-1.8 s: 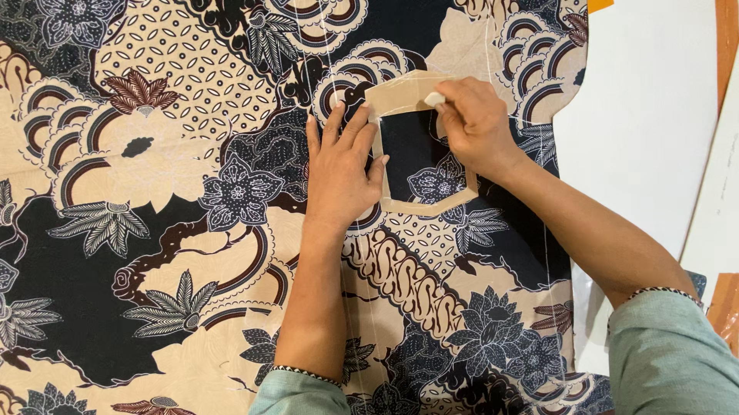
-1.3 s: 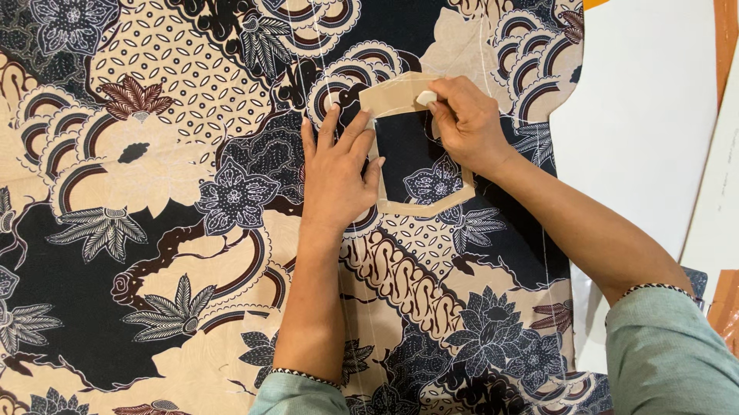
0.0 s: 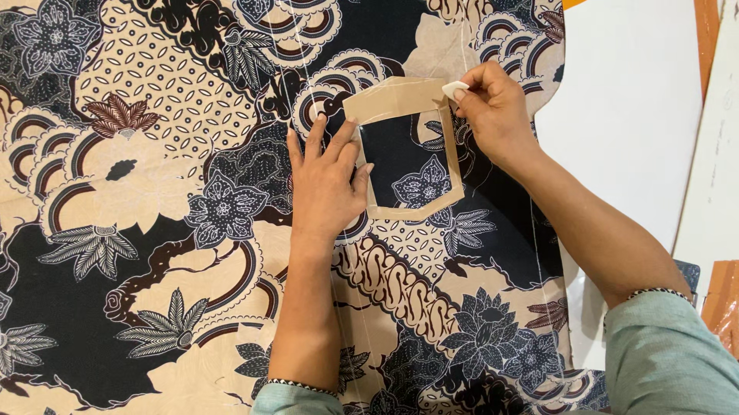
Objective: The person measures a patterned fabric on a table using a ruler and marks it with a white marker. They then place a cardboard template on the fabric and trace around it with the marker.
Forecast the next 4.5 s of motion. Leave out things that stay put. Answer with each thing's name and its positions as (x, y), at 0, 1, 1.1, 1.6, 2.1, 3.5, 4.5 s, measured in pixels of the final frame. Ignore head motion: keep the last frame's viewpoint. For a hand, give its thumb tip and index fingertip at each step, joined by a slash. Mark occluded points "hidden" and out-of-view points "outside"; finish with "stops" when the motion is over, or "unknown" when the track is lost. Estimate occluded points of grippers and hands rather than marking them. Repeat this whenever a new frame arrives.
white tailor's chalk: (455, 89) (367, 126) (365, 123) hidden hidden (390, 123) hidden
left hand: (366, 168)/(358, 142) (366, 169)/(360, 144) (366, 169)/(359, 146) (368, 169)/(361, 149) (373, 169)/(365, 146) (367, 172)/(372, 153) (370, 171)/(373, 153)
right hand: (456, 91)/(460, 90) (381, 130)/(375, 121) (380, 128)/(372, 120) (379, 131)/(365, 119) (458, 117)/(447, 110) (389, 114)/(392, 112) (385, 146)/(390, 143)

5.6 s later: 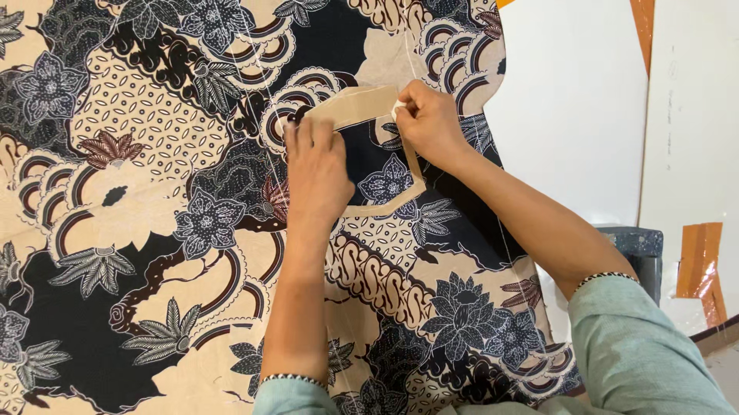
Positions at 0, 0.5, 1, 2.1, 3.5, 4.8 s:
cardboard pocket template: (365, 150) (358, 153) (351, 157) outside (372, 408) (372, 408)
white tailor's chalk: (398, 108) (389, 116) (469, 289) outside (378, 102) (499, 354)
left hand: (336, 172)/(338, 140) (356, 141)/(374, 113) (352, 182)/(354, 151) outside outside outside
right hand: (398, 108)/(403, 102) (389, 115)/(397, 114) (468, 284)/(467, 281) outside (371, 103)/(372, 95) (493, 345)/(491, 342)

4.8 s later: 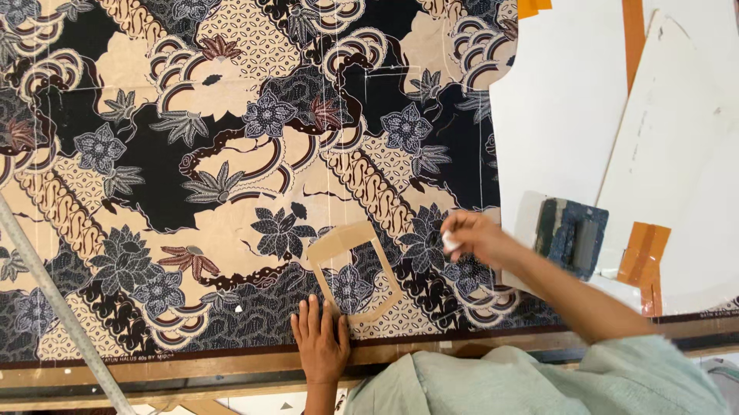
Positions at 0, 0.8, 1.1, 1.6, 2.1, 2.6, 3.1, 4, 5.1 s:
left hand: (341, 318)/(325, 302) (336, 331)/(324, 316) (333, 333)/(320, 318) (288, 342)/(282, 327) (222, 339)/(214, 325) (218, 341)/(213, 327) (216, 331)/(218, 333) stops
right hand: (446, 235)/(444, 233) (392, 302)/(391, 290) (385, 308)/(391, 284) (357, 309)/(376, 289) (355, 298)/(371, 290) (359, 294)/(369, 291) (367, 300)/(375, 295) stops

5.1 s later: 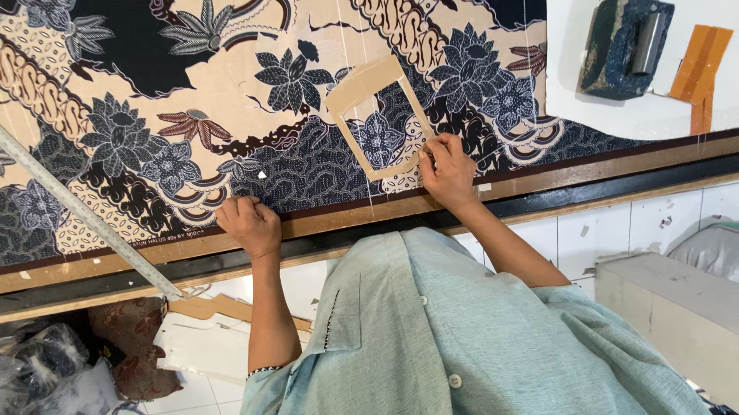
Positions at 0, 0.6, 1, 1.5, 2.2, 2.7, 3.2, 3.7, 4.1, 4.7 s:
left hand: (253, 207)/(256, 204) (257, 203)/(259, 199) (258, 202)/(261, 198) (260, 202)/(263, 199) (263, 202)/(262, 198) (276, 195)/(273, 194) (280, 198)/(276, 198) (281, 197)/(277, 194) (297, 178)/(281, 158) (298, 206)/(298, 200)
right hand: (423, 154)/(426, 146) (428, 154)/(432, 146) (431, 153)/(435, 146) (433, 152)/(437, 146) (431, 150)/(435, 142) (436, 160)/(454, 142) (446, 160)/(461, 138) (447, 161)/(460, 144) (444, 158)/(462, 135) (447, 155)/(456, 149)

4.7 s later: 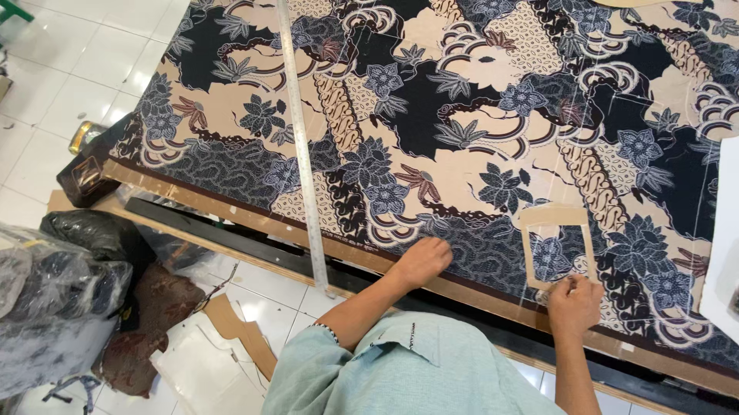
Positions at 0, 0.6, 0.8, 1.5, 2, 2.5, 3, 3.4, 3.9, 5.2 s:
small white chalk fragment: hidden hidden hidden (354, 213) (277, 185) (199, 156) (199, 156) (199, 156) (199, 156) hidden
long metal ruler: (297, 110) (297, 110) (297, 110) (297, 110) (297, 110) (297, 110) (273, 79) (269, 109) (244, 96) (395, 63)
left hand: (442, 264)/(442, 260) (419, 258)/(428, 253) (408, 244)/(421, 236) (353, 214)/(362, 206) (255, 182)/(255, 173) (271, 195)/(270, 193) (308, 272)/(298, 282) (300, 266)/(301, 272) (261, 246)/(260, 256) (305, 223)/(305, 228)
right hand: (564, 282)/(572, 281) (537, 277)/(544, 279) (536, 276)/(542, 277) (536, 276)/(543, 279) (537, 278)/(542, 281) (537, 275)/(542, 277) (548, 282)/(553, 283) (540, 275)/(545, 277) (536, 278)/(541, 281) (527, 288)/(531, 292)

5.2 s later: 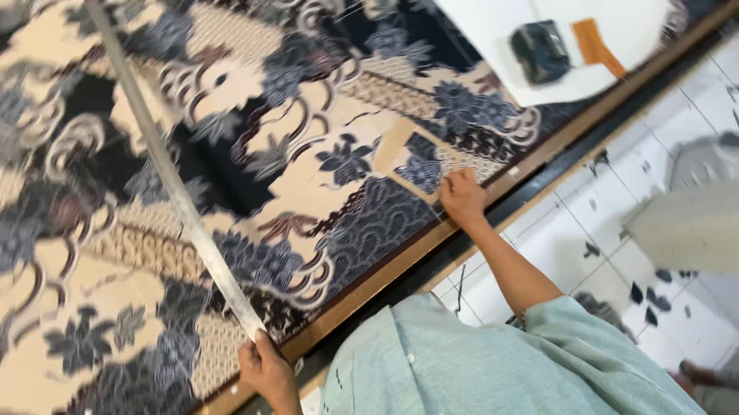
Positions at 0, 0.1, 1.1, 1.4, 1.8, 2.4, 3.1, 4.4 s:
long metal ruler: (159, 159) (189, 144) (236, 139) (261, 159) (415, 151) (415, 151) (415, 151) hidden
off-white sleeve pattern with orange tape: (572, 23) (572, 23) (572, 23) (572, 23) (572, 23) (572, 23) (572, 23) outside
left hand: (259, 333)/(263, 336) (261, 325)/(266, 327) (284, 314)/(274, 325) (304, 308)/(298, 319) (412, 287)/(406, 290) (508, 280)/(502, 282) (556, 184)/(549, 187) (586, 104)/(581, 88)
right hand: (444, 182)/(449, 181) (444, 183)/(448, 182) (449, 183)/(453, 181) (451, 197)/(452, 192) (496, 193)/(493, 194) (574, 186)/(569, 192) (581, 115)/(582, 104) (591, 65)/(586, 65)

